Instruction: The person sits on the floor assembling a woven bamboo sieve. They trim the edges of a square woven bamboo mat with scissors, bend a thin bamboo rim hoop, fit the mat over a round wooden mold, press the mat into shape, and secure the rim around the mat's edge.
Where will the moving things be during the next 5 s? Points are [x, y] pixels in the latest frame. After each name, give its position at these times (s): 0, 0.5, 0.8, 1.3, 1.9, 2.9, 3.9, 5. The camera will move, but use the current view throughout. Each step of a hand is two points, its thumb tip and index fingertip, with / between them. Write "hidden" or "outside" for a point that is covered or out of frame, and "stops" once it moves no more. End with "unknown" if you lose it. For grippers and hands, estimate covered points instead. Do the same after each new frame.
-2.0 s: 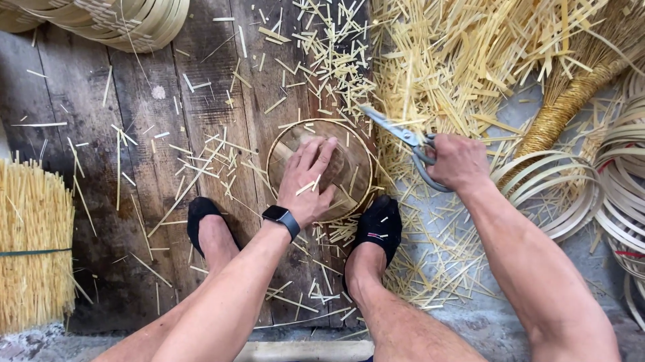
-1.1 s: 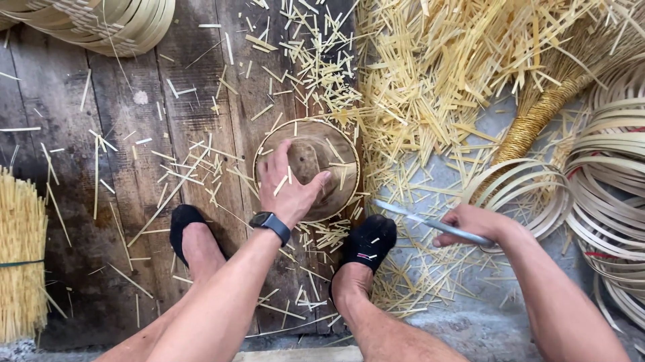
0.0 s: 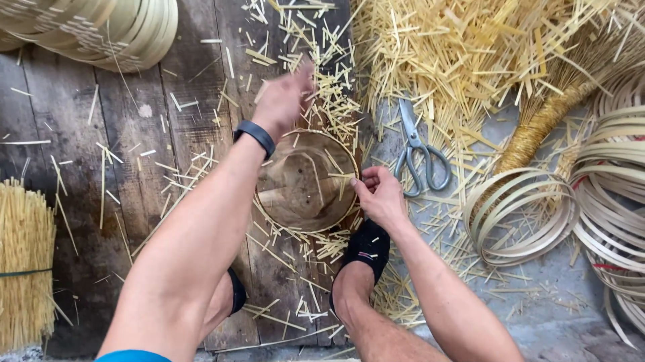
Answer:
round wooden mold: [306, 181] [319, 188] [321, 190] [311, 195] [309, 170] [406, 165] [407, 172] [304, 175]
round woven bamboo sieve: [306, 181] [319, 188] [321, 190] [311, 195] [308, 171] [276, 177] hidden hidden
left hand: [315, 79]/[316, 98] [341, 139]/[333, 136] [340, 140]/[334, 138] [272, 176]/[267, 173] [278, 199]/[284, 198] [239, 157]/[221, 148] outside [207, 169]/[194, 147]
right hand: [354, 181]/[366, 175] [361, 185]/[362, 185] [362, 186]/[364, 186] [359, 198]/[361, 196] [347, 199]/[346, 200] [405, 172]/[435, 155] [398, 174]/[452, 150] [352, 173]/[347, 166]

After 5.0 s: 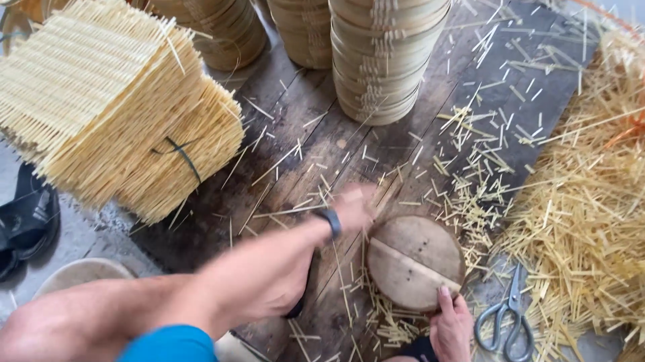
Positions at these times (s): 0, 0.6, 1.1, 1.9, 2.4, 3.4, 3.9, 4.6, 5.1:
round wooden mold: [415, 261] [411, 249] [412, 249] [414, 252] [416, 251] hidden hidden hidden hidden
square woven bamboo mat: [79, 72] [73, 21] [102, 45] [102, 52] [101, 60] [423, 266] [418, 252] [457, 290] [457, 290]
left hand: [373, 204]/[374, 186] [317, 194]/[323, 168] [263, 192]/[272, 173] [235, 222]/[250, 202] [247, 215]/[267, 195] [376, 254]/[377, 231] [377, 231]/[375, 218] [456, 225]/[452, 233] [483, 303]/[476, 325]
right hand: [446, 291]/[441, 283] [442, 288]/[431, 292] [441, 287]/[429, 291] [442, 294]/[430, 297] [445, 294]/[432, 297] [446, 300]/[452, 292] [489, 333]/[508, 338] outside [502, 346]/[524, 341]

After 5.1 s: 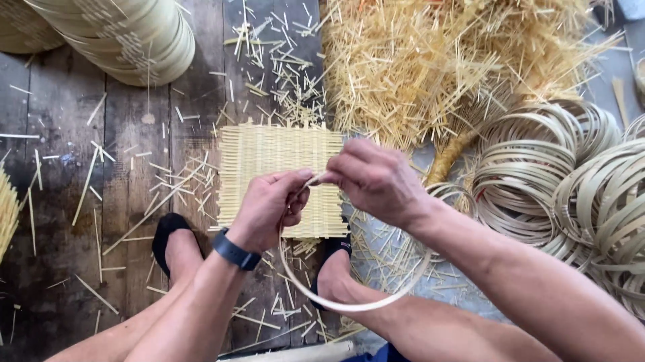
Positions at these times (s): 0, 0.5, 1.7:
thin bamboo rim hoop: [355, 244] [352, 252] [295, 167]
left hand: [303, 164]/[311, 184] [289, 150]/[294, 197] [237, 136]/[245, 148]
right hand: [325, 181]/[333, 166] [311, 189]/[317, 186] [357, 153]/[351, 162]

